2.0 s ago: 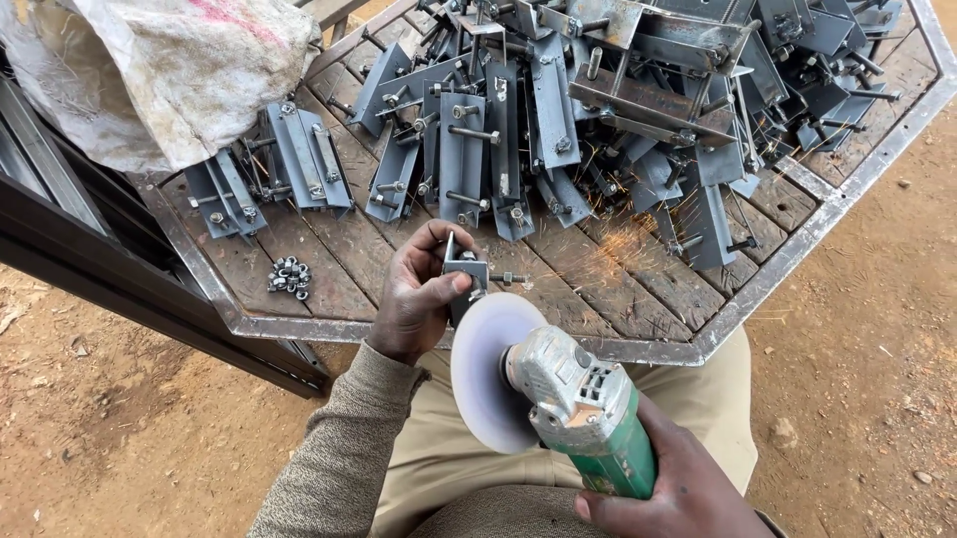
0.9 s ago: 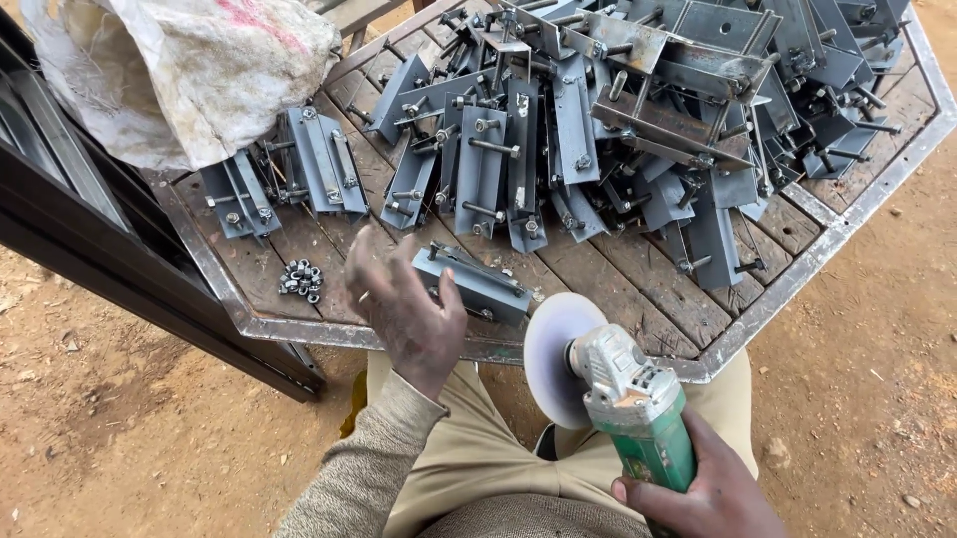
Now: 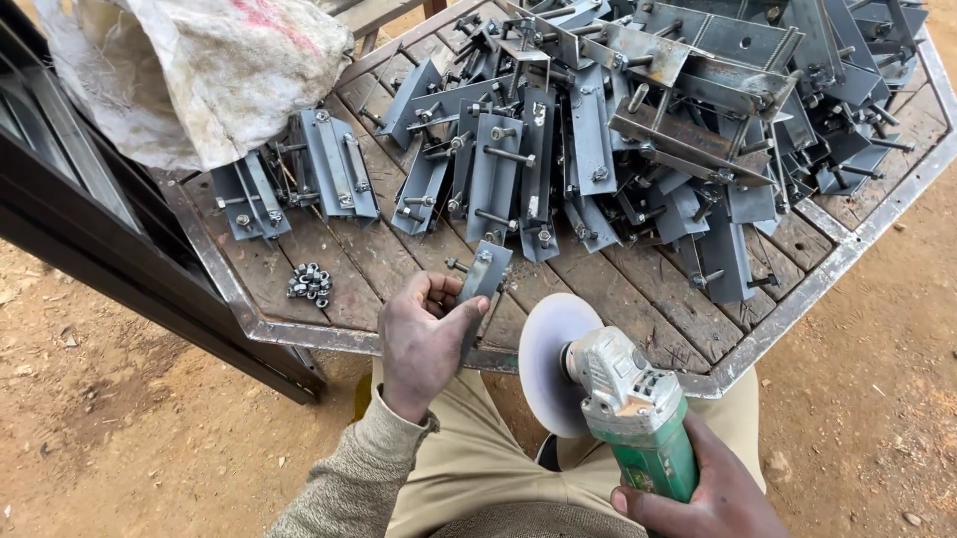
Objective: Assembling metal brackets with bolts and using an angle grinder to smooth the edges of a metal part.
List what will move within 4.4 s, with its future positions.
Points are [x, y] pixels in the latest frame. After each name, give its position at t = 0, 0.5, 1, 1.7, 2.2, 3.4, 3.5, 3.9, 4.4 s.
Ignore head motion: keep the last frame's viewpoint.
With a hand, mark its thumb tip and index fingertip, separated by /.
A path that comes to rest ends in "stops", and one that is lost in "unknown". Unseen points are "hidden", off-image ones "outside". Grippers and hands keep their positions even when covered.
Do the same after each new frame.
green and silver angle grinder: [628, 400] [617, 402] [633, 383] [649, 368] stops
grey metal angle bracket with bolts: [480, 291] [490, 303] [508, 305] [527, 317] [526, 318] [529, 320] [528, 321] [534, 328] [533, 329]
left hand: [486, 301]/[468, 295] [477, 305]/[493, 278] [496, 343]/[512, 295] [505, 353]/[536, 313] [508, 352]/[536, 313] [509, 354]/[508, 280] [510, 353]/[509, 280] [512, 360]/[515, 287] [516, 358]/[510, 287]
right hand: [615, 491]/[630, 396] [608, 499]/[612, 401] [620, 463]/[655, 389] [634, 438]/[688, 418] [629, 437]/[684, 414] [632, 434]/[688, 417] [635, 434]/[687, 416] [632, 431]/[685, 416] [638, 436]/[693, 414]

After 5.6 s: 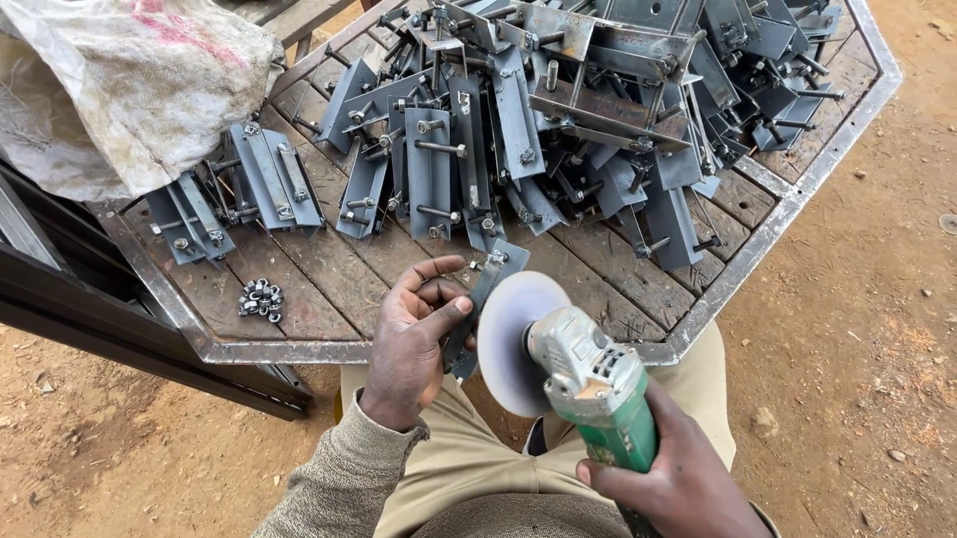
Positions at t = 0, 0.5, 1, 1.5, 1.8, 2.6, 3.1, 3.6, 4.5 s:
green and silver angle grinder: [589, 381] [572, 380] [571, 382] [570, 378] [573, 379] [621, 349] [615, 345] [622, 340] [622, 337]
grey metal angle bracket with bolts: [481, 303] [490, 292] [496, 290] [503, 287] [498, 289] [474, 302] [482, 306] [481, 308] [458, 312]
left hand: [471, 300]/[458, 262] [474, 304]/[459, 261] [471, 305]/[458, 268] [474, 315]/[459, 274] [472, 312]/[459, 272] [478, 325]/[452, 276] [482, 329]/[477, 289] [480, 331]/[462, 286] [467, 306]/[468, 280]
right hand: [578, 468]/[595, 361] [566, 468]/[577, 362] [563, 472]/[567, 368] [560, 467]/[572, 365] [564, 468]/[577, 363] [605, 434]/[635, 366] [604, 420]/[648, 381] [609, 413]/[656, 381] [608, 414]/[648, 361]

